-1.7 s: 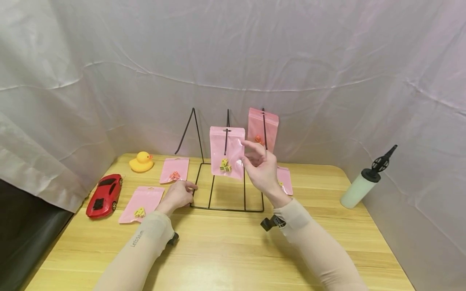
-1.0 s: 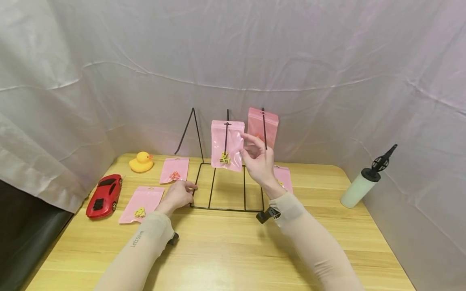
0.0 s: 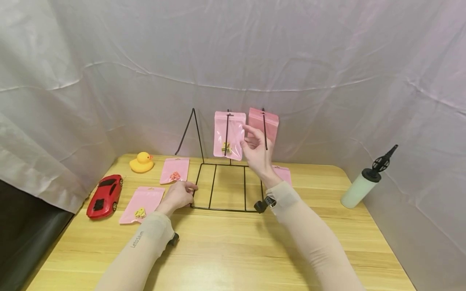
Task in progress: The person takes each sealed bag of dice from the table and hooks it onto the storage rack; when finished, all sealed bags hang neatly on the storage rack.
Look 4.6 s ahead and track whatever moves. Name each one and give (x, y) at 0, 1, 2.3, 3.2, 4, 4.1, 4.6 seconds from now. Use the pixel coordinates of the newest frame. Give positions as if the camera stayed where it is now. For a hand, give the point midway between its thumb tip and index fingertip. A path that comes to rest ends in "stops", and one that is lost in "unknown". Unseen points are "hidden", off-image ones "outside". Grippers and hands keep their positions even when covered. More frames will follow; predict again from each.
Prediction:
pink bag of yellow dice: (282, 176) (282, 176) (280, 178) (285, 182) (291, 188) stops
right hand: (243, 134) (253, 151) (286, 180) (293, 186) (297, 185) stops

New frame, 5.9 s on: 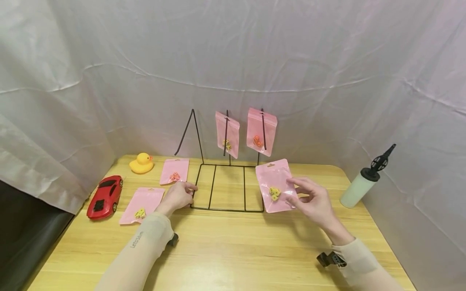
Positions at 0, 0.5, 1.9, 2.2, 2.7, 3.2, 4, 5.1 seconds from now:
pink bag of yellow dice: (276, 186) (270, 185) (243, 186) (235, 185) (231, 179) (230, 173) (228, 168) (229, 160)
right hand: (288, 190) (285, 189) (262, 193) (253, 190) (248, 185) (247, 181) (244, 174) (244, 165)

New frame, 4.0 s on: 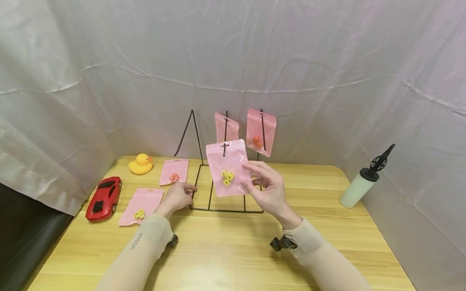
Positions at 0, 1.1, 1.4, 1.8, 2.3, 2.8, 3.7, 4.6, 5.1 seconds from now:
pink bag of yellow dice: (228, 168) (229, 160) (229, 157) (229, 153) (229, 149) (229, 144) (227, 141) stops
left hand: (195, 196) (195, 196) (195, 196) (195, 196) (195, 196) (195, 196) (194, 196) (194, 196) (178, 190)
right hand: (244, 174) (244, 166) (243, 162) (243, 158) (242, 154) (241, 149) (235, 149) (261, 186) (260, 193)

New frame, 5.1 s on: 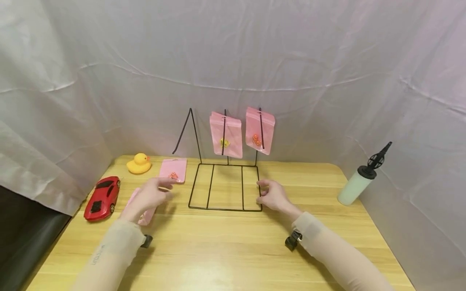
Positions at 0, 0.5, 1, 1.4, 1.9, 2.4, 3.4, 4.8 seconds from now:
pink bag of yellow dice: (143, 212) (143, 212) (144, 207) (148, 211) (151, 212) (151, 211) (147, 199) (154, 188)
left hand: (177, 189) (151, 203) (142, 203) (137, 201) (142, 203) (144, 202) (143, 190) (146, 181)

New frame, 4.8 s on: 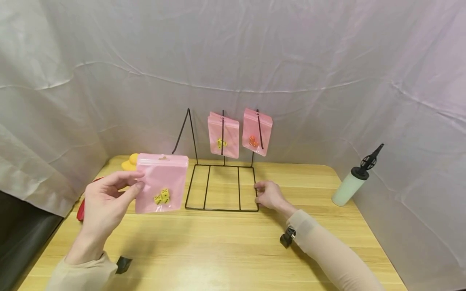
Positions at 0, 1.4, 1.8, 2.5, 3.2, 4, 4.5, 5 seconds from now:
pink bag of yellow dice: (162, 184) (171, 177) (172, 175) (174, 170) (175, 166) (178, 162) (179, 161) (181, 159)
left hand: (145, 181) (155, 173) (156, 171) (159, 165) (161, 161) (165, 159) (166, 157) (167, 155)

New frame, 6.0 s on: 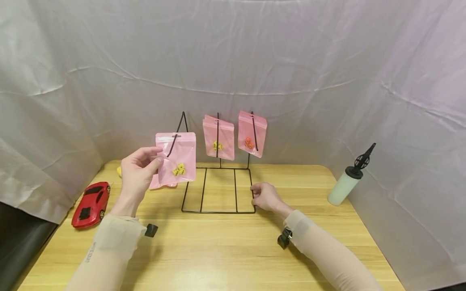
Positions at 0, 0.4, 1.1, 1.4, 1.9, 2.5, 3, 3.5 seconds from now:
pink bag of yellow dice: (176, 158) (176, 156) (178, 149) (179, 146) (181, 142) (183, 137) stops
left hand: (164, 154) (164, 152) (168, 146) (168, 142) (170, 137) (171, 134) (170, 139) (168, 163)

